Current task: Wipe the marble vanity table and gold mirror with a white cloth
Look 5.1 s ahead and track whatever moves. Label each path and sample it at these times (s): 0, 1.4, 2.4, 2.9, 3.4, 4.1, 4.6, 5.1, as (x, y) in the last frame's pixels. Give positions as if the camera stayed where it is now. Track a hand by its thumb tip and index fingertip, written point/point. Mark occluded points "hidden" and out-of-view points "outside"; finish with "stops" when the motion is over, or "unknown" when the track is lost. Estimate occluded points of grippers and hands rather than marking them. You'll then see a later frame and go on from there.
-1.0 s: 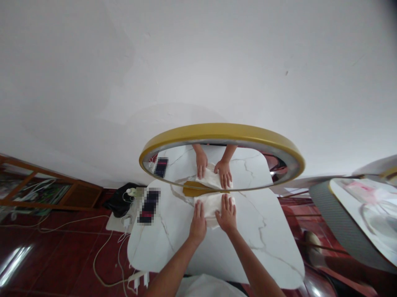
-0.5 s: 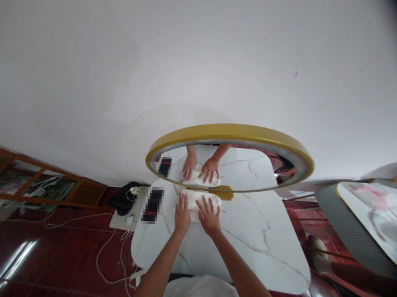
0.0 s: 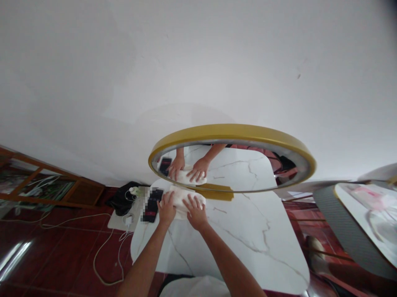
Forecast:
white cloth: (183, 202) (193, 205) (205, 207) (204, 207) (216, 210) (223, 211) stops
left hand: (171, 207)/(173, 193) (182, 201)/(190, 189) (193, 214)/(197, 196) (192, 209)/(198, 192) (204, 216)/(207, 198) (214, 221)/(214, 204) (221, 229)/(217, 212) (209, 220)/(210, 204)
right hand: (190, 213)/(184, 199) (199, 222)/(195, 205) (220, 220)/(210, 205) (206, 217)/(202, 200) (223, 215)/(215, 202) (225, 209)/(231, 197) (225, 200)/(225, 192) (229, 211)/(236, 201)

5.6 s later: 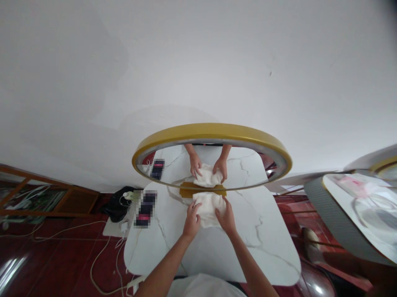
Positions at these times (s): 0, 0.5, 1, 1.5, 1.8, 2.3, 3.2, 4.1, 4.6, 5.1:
white cloth: (208, 208) (205, 205) (193, 203) (186, 203) (185, 203) (191, 205) (221, 206) (222, 208) (216, 208) (197, 207)
left hand: (196, 216)/(201, 204) (197, 213)/(202, 198) (186, 207)/(194, 194) (179, 203)/(188, 193) (179, 205)/(188, 194) (186, 211)/(192, 196) (218, 206)/(215, 195) (222, 210)/(219, 197) (214, 210)/(213, 196) (193, 210)/(195, 196)
right hand: (219, 207)/(224, 196) (209, 210)/(210, 197) (192, 211)/(196, 196) (184, 215)/(189, 197) (185, 216)/(190, 198) (195, 212)/(195, 197) (222, 205)/(221, 191) (221, 206)/(220, 192) (218, 208)/(219, 195) (198, 208)/(202, 196)

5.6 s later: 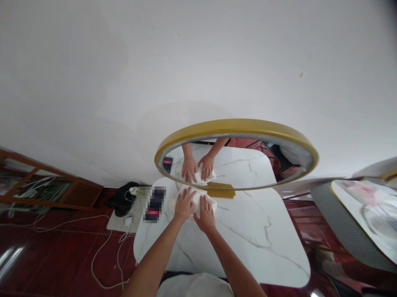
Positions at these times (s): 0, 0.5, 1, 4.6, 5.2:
left hand: (191, 203)/(196, 191) (189, 201)/(196, 190) (191, 200)/(198, 190) (194, 204)/(196, 194) (192, 193)/(195, 186)
right hand: (198, 212)/(202, 196) (196, 216)/(201, 198) (197, 216)/(200, 199) (197, 204)/(204, 193) (191, 214)/(198, 198)

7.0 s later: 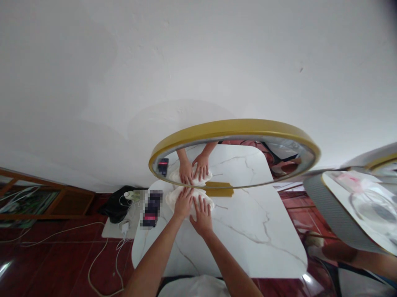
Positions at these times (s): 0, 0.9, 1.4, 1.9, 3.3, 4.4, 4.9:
white cloth: (192, 202) (194, 204) (212, 206) (227, 206) (226, 223) hidden (277, 205)
left hand: (192, 198)/(195, 189) (194, 199)/(196, 189) (212, 205)/(209, 194) (226, 202)/(217, 194) (220, 218)/(219, 209) (205, 223)/(205, 216) (182, 134)/(190, 133)
right hand: (193, 216)/(195, 199) (198, 215)/(198, 199) (218, 213)/(216, 198) (230, 213)/(230, 199) (222, 229)/(225, 210) unknown

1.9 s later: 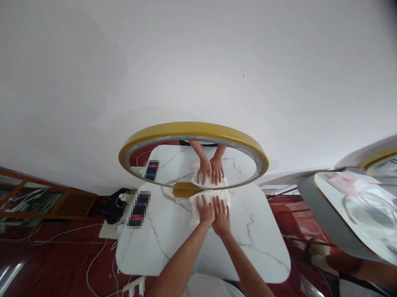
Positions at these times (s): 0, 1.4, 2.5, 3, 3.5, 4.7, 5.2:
white cloth: (210, 207) (208, 224) hidden (206, 198) (165, 152) (183, 156) (179, 156)
left hand: (209, 203)/(202, 196) (202, 219)/(203, 210) (177, 221)/(179, 215) (130, 137)/(143, 136) (131, 137)/(141, 143) (125, 137)/(139, 142) (125, 136)/(138, 143)
right hand: (213, 214)/(213, 200) (204, 230)/(209, 212) unknown

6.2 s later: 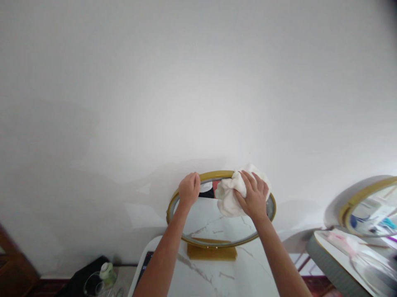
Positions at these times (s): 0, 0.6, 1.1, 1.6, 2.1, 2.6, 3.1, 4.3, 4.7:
white cloth: (242, 191) (229, 185) (210, 190) (202, 199) (194, 216) (196, 213) (204, 198) (196, 212) (202, 206)
left hand: (197, 176)/(199, 182) (188, 183)/(193, 184) (173, 203)/(174, 197) stops
right hand: (237, 188)/(240, 172) (215, 193)/(214, 175) (196, 206)/(193, 190) (190, 215)/(184, 202) (184, 227)/(176, 218) (184, 226)/(177, 216) (188, 211)/(188, 196) (186, 223)/(178, 214) (188, 216)/(186, 202)

